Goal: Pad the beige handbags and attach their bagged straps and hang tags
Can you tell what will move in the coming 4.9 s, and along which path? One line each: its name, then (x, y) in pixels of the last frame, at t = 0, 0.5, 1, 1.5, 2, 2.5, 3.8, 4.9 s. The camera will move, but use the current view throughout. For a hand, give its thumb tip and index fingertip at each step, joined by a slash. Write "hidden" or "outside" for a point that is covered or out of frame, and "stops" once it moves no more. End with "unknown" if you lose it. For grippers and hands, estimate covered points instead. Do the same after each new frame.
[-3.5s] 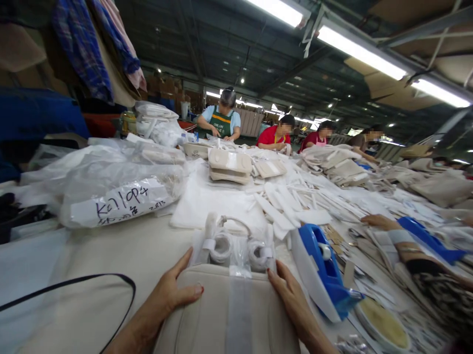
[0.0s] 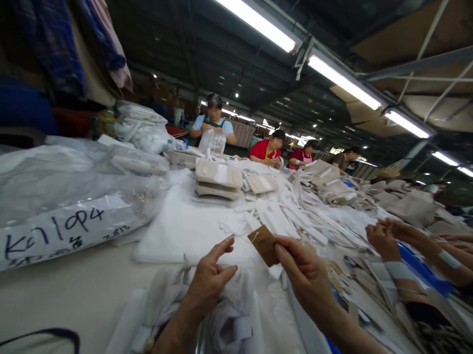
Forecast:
brown hang tag with string and small pouch: (265, 245) (245, 289) (252, 281) (257, 285) (254, 291) (242, 290) (246, 291) (279, 291)
left hand: (234, 266)/(232, 238) (210, 243)/(220, 239) (226, 251)/(235, 255) (216, 248)/(226, 253) (218, 248)/(227, 252) (226, 252)/(233, 267) (243, 274)/(243, 276) (228, 274)/(223, 277)
right hand: (279, 246)/(269, 246) (262, 298)/(246, 290) (262, 286)/(254, 292) (269, 293)/(259, 297) (267, 294)/(254, 282) (254, 283)/(249, 301) (249, 328)/(258, 320) (285, 293)/(284, 295)

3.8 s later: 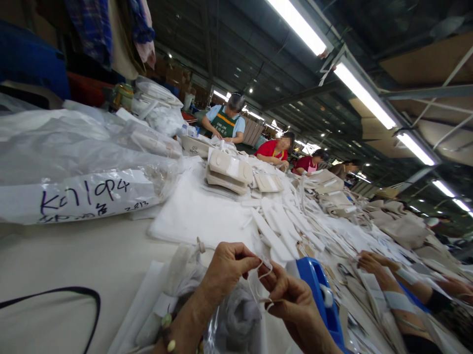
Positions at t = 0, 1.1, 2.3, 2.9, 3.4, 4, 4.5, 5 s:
brown hang tag with string and small pouch: (266, 277) (293, 282) (267, 302) (276, 312) (274, 285) hidden hidden (247, 265)
left hand: (263, 262)/(260, 264) (252, 260)/(245, 262) (254, 256)/(245, 257) (267, 262)/(256, 268) (251, 247)/(248, 257) unknown
right hand: (270, 309)/(278, 303) (294, 286)/(292, 287) (279, 307)/(275, 322) (282, 311)/(278, 286) (269, 258)/(266, 268) (243, 253)/(244, 257) (238, 262)/(232, 260) (250, 251)/(239, 251)

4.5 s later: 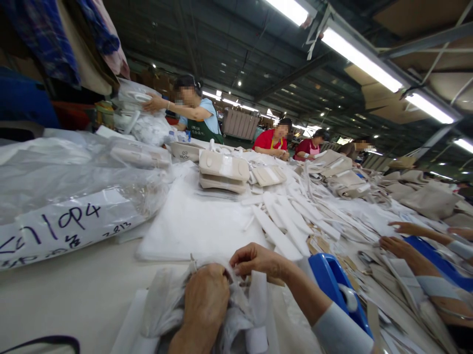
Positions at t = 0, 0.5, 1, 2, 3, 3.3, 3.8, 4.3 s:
brown hang tag with string and small pouch: hidden (248, 277) (248, 258) hidden (254, 253) (252, 244) (248, 254) (248, 273)
left hand: (218, 274)/(225, 284) (232, 273)/(230, 285) (230, 264)/(237, 247) (231, 261)/(236, 238) (219, 271)/(233, 263) (226, 271)/(231, 281) (228, 277)/(234, 287) (225, 274)/(236, 279)
right hand: (235, 276)/(230, 273) (251, 258)/(239, 261) (249, 247)/(246, 241) (230, 260)/(238, 265) (243, 268)/(244, 268) (241, 258)/(239, 270) (239, 275)/(248, 280) (251, 276)/(262, 281)

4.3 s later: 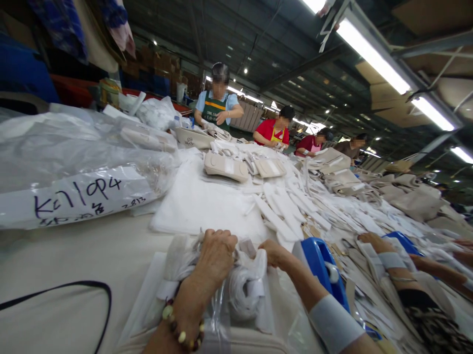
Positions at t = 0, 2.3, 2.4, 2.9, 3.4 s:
beige handbag with wrapped handles and straps: (218, 339) outside outside outside outside
right hand: (250, 252)/(260, 255) (228, 328)/(210, 315) (230, 330)/(210, 311) (229, 324)/(213, 309) (269, 334)/(264, 302)

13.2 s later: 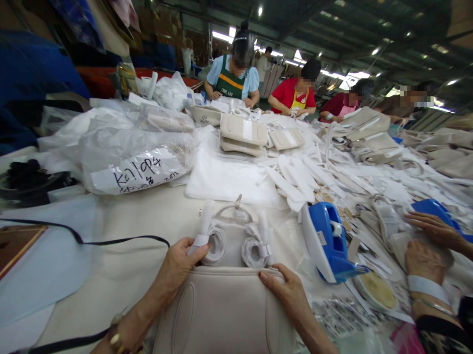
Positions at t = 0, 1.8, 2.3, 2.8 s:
beige handbag with wrapped handles and straps: (225, 305) (249, 268) (243, 264) (244, 259)
left hand: (208, 244)/(202, 249) (235, 221)/(235, 225) stops
right hand: (262, 273)/(263, 278) (302, 288)/(293, 281) (370, 270)/(368, 270) (293, 213)/(292, 214)

